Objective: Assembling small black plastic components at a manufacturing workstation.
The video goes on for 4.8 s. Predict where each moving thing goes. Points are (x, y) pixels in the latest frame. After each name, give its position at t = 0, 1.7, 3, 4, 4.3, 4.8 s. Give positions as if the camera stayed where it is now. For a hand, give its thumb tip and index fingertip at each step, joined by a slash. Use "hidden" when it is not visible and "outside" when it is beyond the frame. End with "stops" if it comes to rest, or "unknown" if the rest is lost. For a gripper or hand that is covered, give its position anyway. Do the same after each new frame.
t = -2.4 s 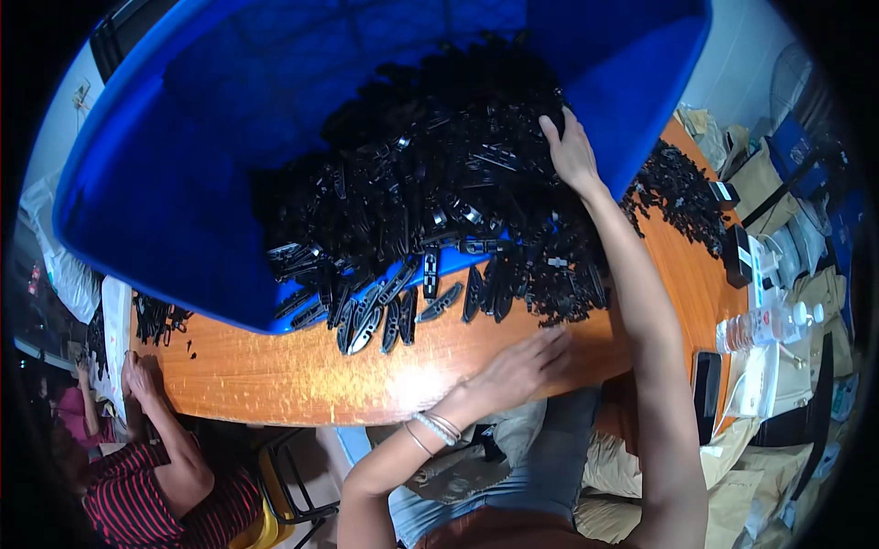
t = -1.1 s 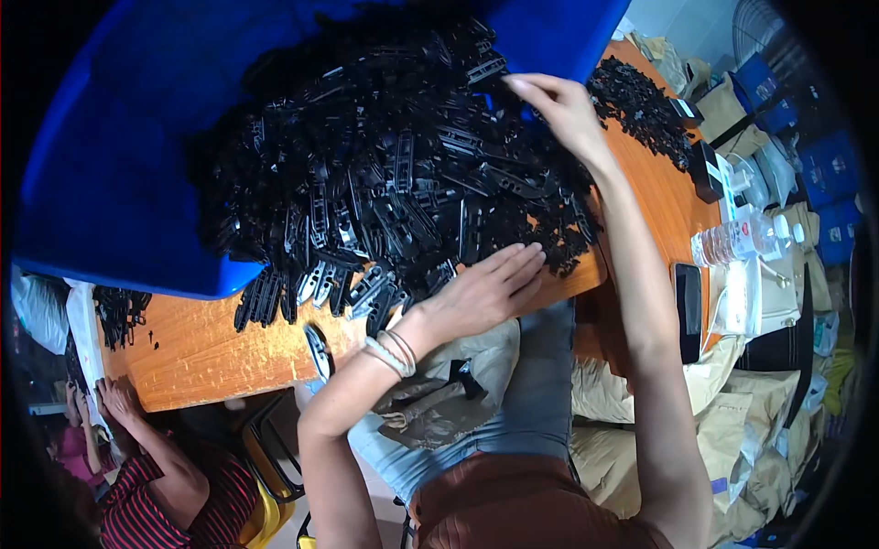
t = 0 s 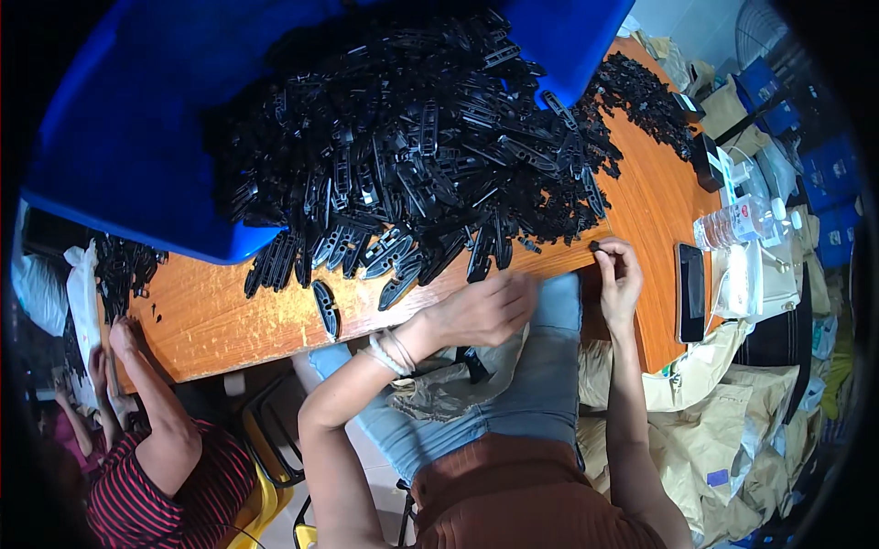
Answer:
black plastic clip: (325, 309) (325, 309) (484, 330) hidden hidden hidden
left hand: (506, 305)/(522, 290) (424, 346)/(416, 330) (489, 339)/(484, 314) (474, 334)/(467, 318) (487, 265)/(468, 247) (478, 284)/(461, 281)
right hand: (598, 255)/(600, 251) (498, 359)/(487, 344) (516, 322)/(509, 312) (572, 254)/(568, 249) (573, 226)/(573, 212) (573, 226)/(573, 223)

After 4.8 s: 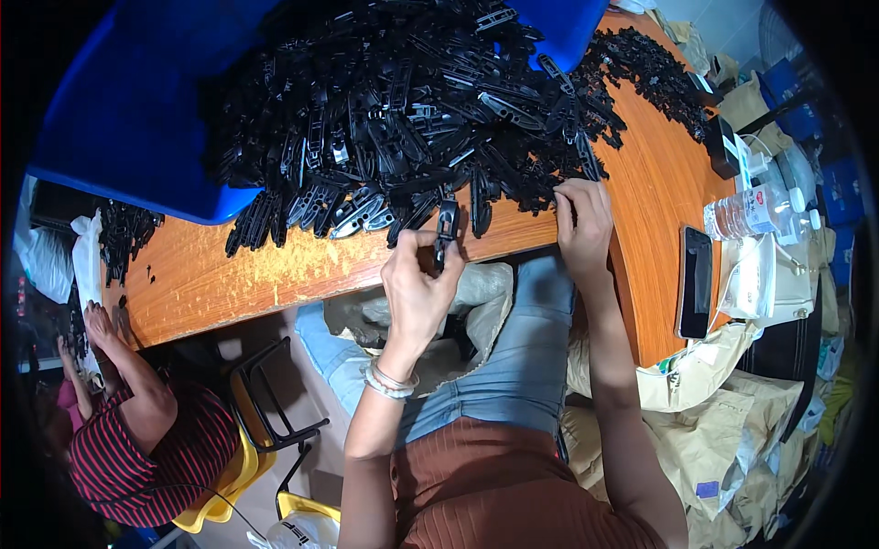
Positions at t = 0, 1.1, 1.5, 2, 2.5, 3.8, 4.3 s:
black plastic clip: (446, 229) (458, 285) (471, 296) hidden hidden hidden hidden
black plastic clip: (479, 206) (479, 206) (479, 206) (480, 212) (481, 235) (475, 288) (476, 297)
small black plastic insert: hidden (570, 218) (570, 218) (572, 220) (572, 225) (500, 288) hidden
left hand: (452, 250)/(433, 245) (477, 295)/(470, 272) (474, 304)/(479, 288) (491, 218)/(475, 195) (455, 242)/(464, 231) (484, 300)/(484, 275) (475, 303)/(479, 286)
right hand: (562, 194)/(562, 191) (495, 285)/(485, 272) (494, 302)/(487, 283) (572, 226)/(580, 222) (580, 233)/(584, 226) (514, 287)/(516, 278) (500, 305)/(497, 283)

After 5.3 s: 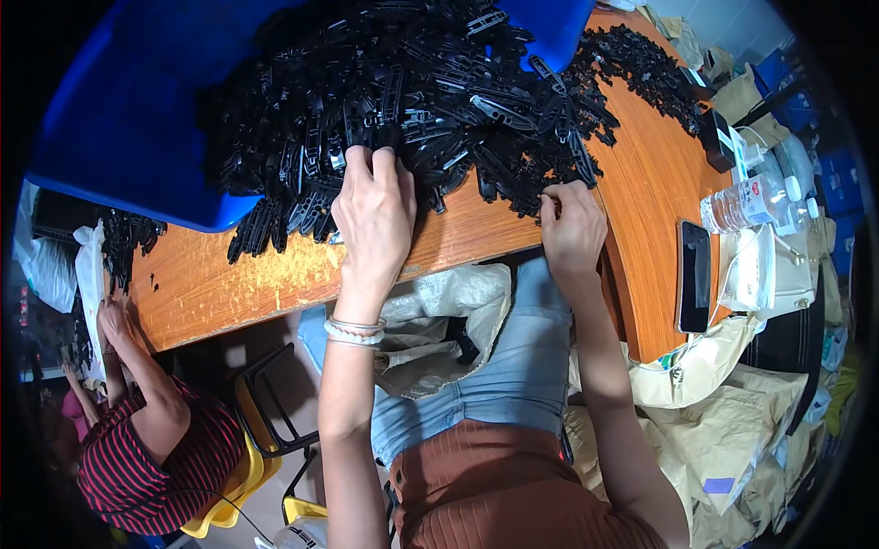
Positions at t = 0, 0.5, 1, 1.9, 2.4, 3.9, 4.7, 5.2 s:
black plastic clip: hidden (449, 203) (463, 266) (440, 334) hidden hidden hidden hidden
small black plastic insert: hidden (512, 231) (483, 262) hidden hidden hidden hidden hidden
left hand: (400, 166)/(389, 161) (437, 238)/(438, 221) (471, 276)/(463, 254) (453, 333)/(456, 322) (359, 199)/(345, 201) (408, 189)/(402, 170) (408, 192)/(400, 167) (404, 201)/(377, 179)
right hand: (555, 190)/(555, 187) (527, 221)/(510, 212) (500, 261)/(492, 253) (524, 249)/(532, 241) (564, 218)/(569, 211) (516, 264)/(513, 255) (556, 207)/(555, 201) (568, 200)/(565, 182)

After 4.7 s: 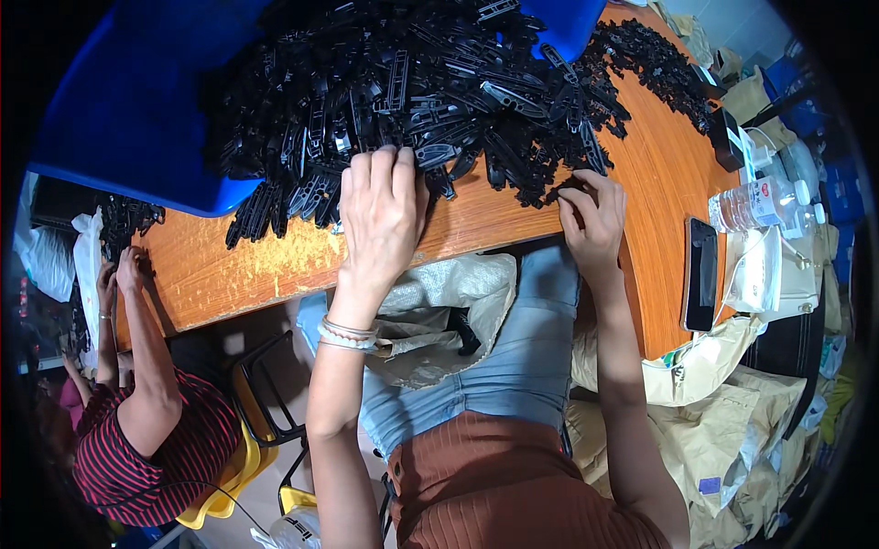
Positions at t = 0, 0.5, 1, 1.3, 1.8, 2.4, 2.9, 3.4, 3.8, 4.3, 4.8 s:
black plastic clip: hidden hidden (411, 211) (439, 220) (463, 272) (466, 291) hidden hidden hidden hidden hidden
black plastic clip: hidden hidden hidden hidden (413, 219) (413, 219) (427, 215) (446, 240) (467, 270) (459, 292) hidden
small black plastic insert: hidden hidden (563, 183) (561, 188) (488, 265) hidden hidden hidden hidden hidden hidden
small black plastic insert: hidden hidden hidden hidden hidden hidden (550, 193) (561, 190) (488, 262) hidden hidden
left hand: (415, 177)/(407, 151) (412, 185)/(383, 161) (425, 209)/(401, 181) (448, 239)/(432, 207) (487, 285)/(481, 257) (467, 305)/(474, 284) (427, 245)/(421, 230) (446, 258)/(435, 245) (480, 279)/(475, 261) (443, 273)/(452, 274) (397, 202)/(391, 180)
right hand: (565, 198)/(566, 191) (579, 191)/(576, 173) (578, 180)/(575, 173) (576, 193)/(581, 189) (507, 271)/(501, 261) (490, 302)/(482, 273) (565, 197)/(559, 186) (575, 192)/(572, 186) (504, 266)/(498, 257) (487, 302)/(476, 279) (533, 213)/(538, 208)

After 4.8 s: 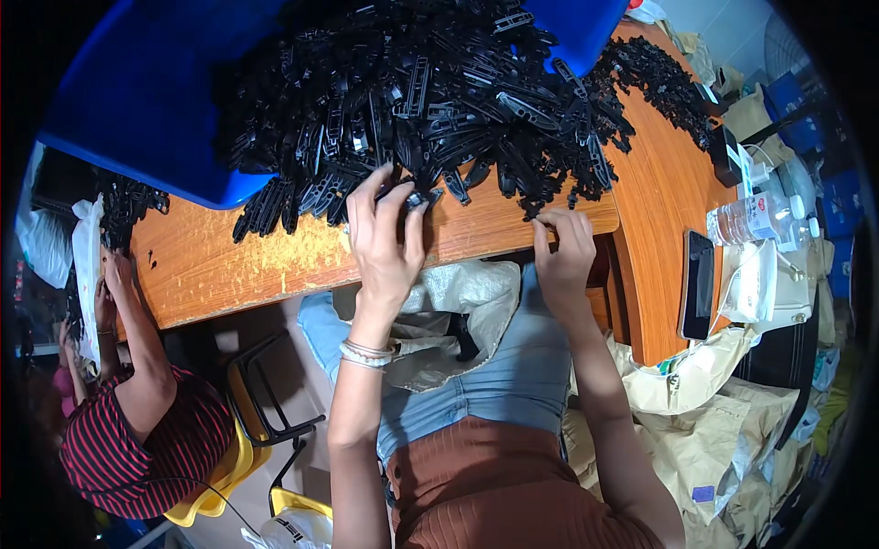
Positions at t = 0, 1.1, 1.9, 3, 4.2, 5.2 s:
black plastic clip: (409, 200) (464, 282) (470, 296) hidden hidden hidden
black plastic clip: hidden (412, 208) (412, 208) (478, 265) (479, 293) hidden
black plastic clip: hidden (373, 213) (373, 213) (373, 213) (373, 213) (421, 231)
left hand: (410, 204)/(406, 182) (475, 301)/(472, 276) (475, 304)/(478, 289) (477, 278)/(479, 253) (470, 297)/(481, 288) (413, 248)/(402, 235)
right hand: (538, 221)/(543, 216) (498, 283)/(491, 272) (495, 305)/(491, 281) (536, 252)/(528, 236) (505, 295)/(502, 275) (555, 201)/(549, 190)

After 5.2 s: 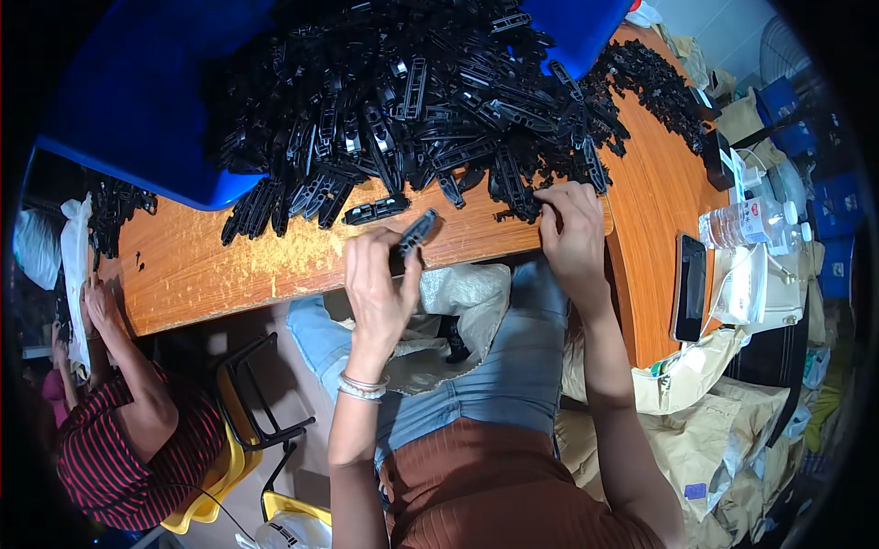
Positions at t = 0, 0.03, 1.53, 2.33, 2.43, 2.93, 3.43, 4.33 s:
black plastic clip: (415, 235) (421, 239) (453, 284) (468, 298) (469, 298) hidden hidden hidden
black plastic clip: (376, 210) (376, 210) (376, 210) (376, 210) (376, 210) (378, 211) (438, 243) (452, 249)
left hand: (406, 251)/(395, 239) (414, 256)/(401, 244) (463, 298)/(461, 268) (477, 310)/(474, 286) (476, 311)/(475, 287) (368, 223)/(362, 202) (421, 261)/(414, 246) (441, 269)/(431, 253)
right hand: (551, 205)/(545, 193) (550, 207)/(545, 196) (498, 284)/(490, 271) (496, 306)/(488, 281) (492, 310)/(483, 283) (552, 236)/(547, 234) (572, 191)/(574, 187) (545, 248)/(546, 234)

